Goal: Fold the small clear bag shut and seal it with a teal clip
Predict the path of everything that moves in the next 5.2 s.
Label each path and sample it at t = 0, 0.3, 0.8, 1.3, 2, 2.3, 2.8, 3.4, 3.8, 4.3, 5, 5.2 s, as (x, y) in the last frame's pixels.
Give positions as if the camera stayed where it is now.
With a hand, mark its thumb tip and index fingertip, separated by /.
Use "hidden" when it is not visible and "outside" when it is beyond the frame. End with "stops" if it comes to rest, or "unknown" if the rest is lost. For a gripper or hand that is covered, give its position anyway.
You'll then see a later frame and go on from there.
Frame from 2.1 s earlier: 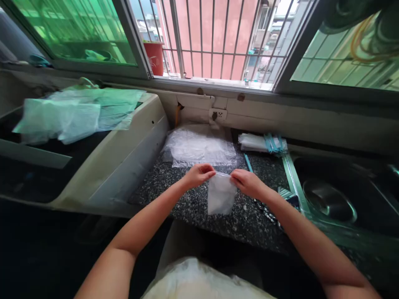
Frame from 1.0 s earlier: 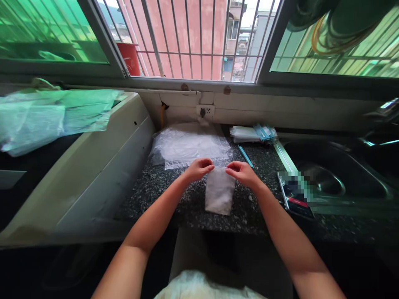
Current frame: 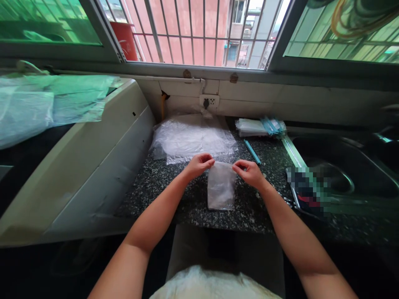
small clear plastic bag: (221, 186) (220, 184) (221, 189) (223, 192) (221, 190) (220, 188) (219, 188) (217, 183) (220, 184) (224, 177) (224, 184) (226, 180)
left hand: (218, 162)/(212, 164) (218, 159)/(215, 158) (220, 162)/(215, 166) (223, 165)/(218, 168) (226, 165)/(219, 168) (224, 162)/(217, 166) (227, 165)/(221, 167) (222, 161)/(217, 162) (224, 162)/(219, 165) (223, 161)/(217, 165) (228, 166)/(220, 171) (229, 168)/(222, 171)
right hand: (232, 166)/(233, 171) (233, 166)/(234, 170) (231, 167)/(229, 162) (227, 169)/(228, 173) (227, 169)/(227, 170) (228, 168)/(229, 172) (228, 168)/(228, 171) (231, 166)/(232, 171) (231, 166)/(233, 169) (236, 161)/(238, 164) (231, 165)/(233, 167) (236, 160)/(238, 163)

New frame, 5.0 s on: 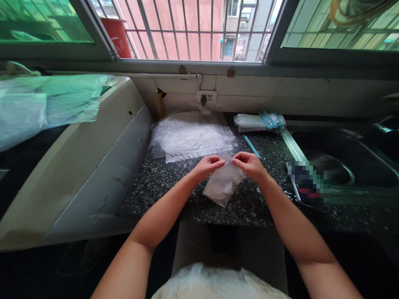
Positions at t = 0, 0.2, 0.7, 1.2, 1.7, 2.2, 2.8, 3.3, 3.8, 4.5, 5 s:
small clear plastic bag: (224, 180) (226, 176) (227, 170) (232, 162) (236, 158) (234, 159) (227, 168) (227, 173) (231, 167) (232, 168) (229, 173)
left hand: (228, 162)/(220, 167) (228, 164)/(222, 168) (223, 155)/(220, 164) (219, 156)/(219, 162) (216, 164)/(216, 161) (218, 158)/(213, 159) (223, 161)/(217, 163) (226, 166)/(220, 168) (223, 163)/(217, 166) (223, 162)/(217, 165) (224, 164)/(220, 167)
right hand: (231, 161)/(233, 163) (236, 155)/(238, 158) (239, 152)/(240, 154) (248, 147)/(249, 148) (253, 145)/(253, 147) (251, 147)/(251, 148) (240, 153)/(241, 154) (239, 153)/(241, 157) (246, 149)/(247, 151) (247, 149)/(246, 152) (242, 153)/(242, 155)

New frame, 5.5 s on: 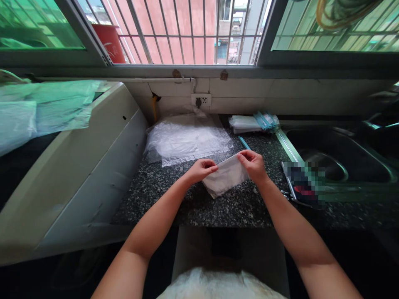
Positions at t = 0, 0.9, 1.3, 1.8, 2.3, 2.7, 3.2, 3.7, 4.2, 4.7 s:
small clear plastic bag: (224, 176) (219, 180) (217, 179) (215, 183) (212, 176) (214, 170) (217, 164) (219, 160) (219, 164) (217, 171)
left hand: (221, 169)/(216, 171) (222, 168)/(217, 170) (220, 165)/(214, 168) (222, 166)/(216, 167) (215, 158)/(209, 162) (211, 154)/(206, 158) (210, 155)/(209, 157) (213, 158)/(210, 160) (215, 161)/(212, 164) (210, 155)/(207, 158)
right hand: (236, 155)/(237, 158) (229, 159)/(231, 161) (228, 162)/(230, 164) (225, 166)/(226, 169) (226, 165)/(230, 167) (226, 165)/(228, 165) (224, 165)/(227, 166) (227, 162)/(229, 161) (227, 161)/(228, 161) (223, 168)/(224, 166)

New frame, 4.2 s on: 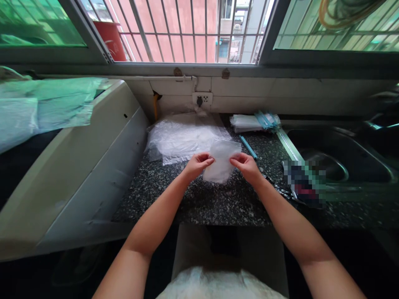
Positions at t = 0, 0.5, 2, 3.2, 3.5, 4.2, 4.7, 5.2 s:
small clear plastic bag: (220, 163) (218, 170) (219, 176) (212, 176) (211, 174) (209, 176) stops
teal sealing clip: (248, 147) (248, 147) (248, 146) (231, 142) (222, 151) (218, 157) (216, 155) (215, 156)
left hand: (216, 160)/(213, 163) (211, 154)/(209, 157) (217, 158)/(212, 160) (211, 155)/(212, 148) (208, 155)/(211, 152) (203, 147)/(204, 157) stops
right hand: (228, 160)/(229, 160) (224, 167)/(225, 165) (249, 150)/(251, 149) (240, 150)/(239, 149) (233, 155)/(234, 158) (225, 162)/(229, 166) (226, 160)/(224, 158) (226, 160)/(223, 157)

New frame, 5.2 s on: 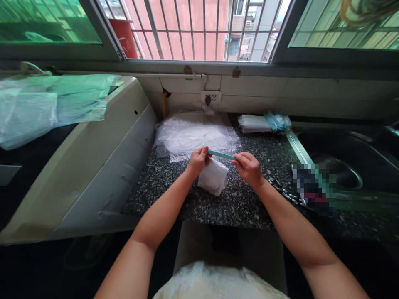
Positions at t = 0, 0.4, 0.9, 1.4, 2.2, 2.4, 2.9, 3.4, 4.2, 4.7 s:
small clear plastic bag: (213, 176) (213, 176) (213, 176) (211, 173) (210, 170) (211, 171) (217, 176) (225, 180) (221, 180) (223, 173)
teal sealing clip: (223, 155) (222, 155) (224, 153) (233, 153) (245, 151) (245, 152) (248, 150) (242, 155) (237, 157) (242, 156)
left hand: (210, 143)/(210, 155) (210, 143)/(210, 155) (211, 143)/(211, 156) (205, 141)/(207, 153) (200, 139)/(203, 150) (202, 139)/(205, 151) (219, 155)/(217, 156) (226, 164)/(225, 163) (221, 164)/(225, 163) (224, 157)/(222, 153)
right hand: (233, 160)/(230, 157) (233, 160)/(229, 156) (236, 159)/(233, 157) (243, 154)/(241, 154) (242, 152)/(245, 150) (242, 152)/(246, 152) (245, 148)/(249, 148) (232, 154)/(236, 155) (233, 155)/(231, 156) (234, 156)/(236, 154)

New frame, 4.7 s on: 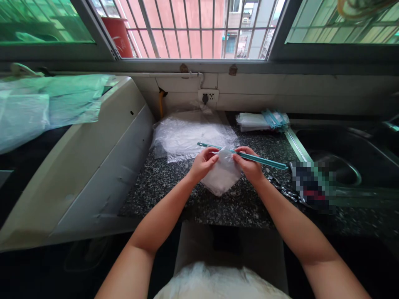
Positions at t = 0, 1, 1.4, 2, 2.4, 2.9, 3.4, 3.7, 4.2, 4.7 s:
small clear plastic bag: (221, 173) (216, 162) (216, 163) (215, 165) (214, 164) (215, 164) (216, 166) stops
teal sealing clip: (241, 154) (239, 154) (239, 154) (237, 155) (237, 151) (235, 151) (226, 147) (221, 148) (216, 149) (216, 150)
left hand: (223, 157)/(220, 153) (210, 147)/(207, 152) (211, 147)/(207, 151) stops

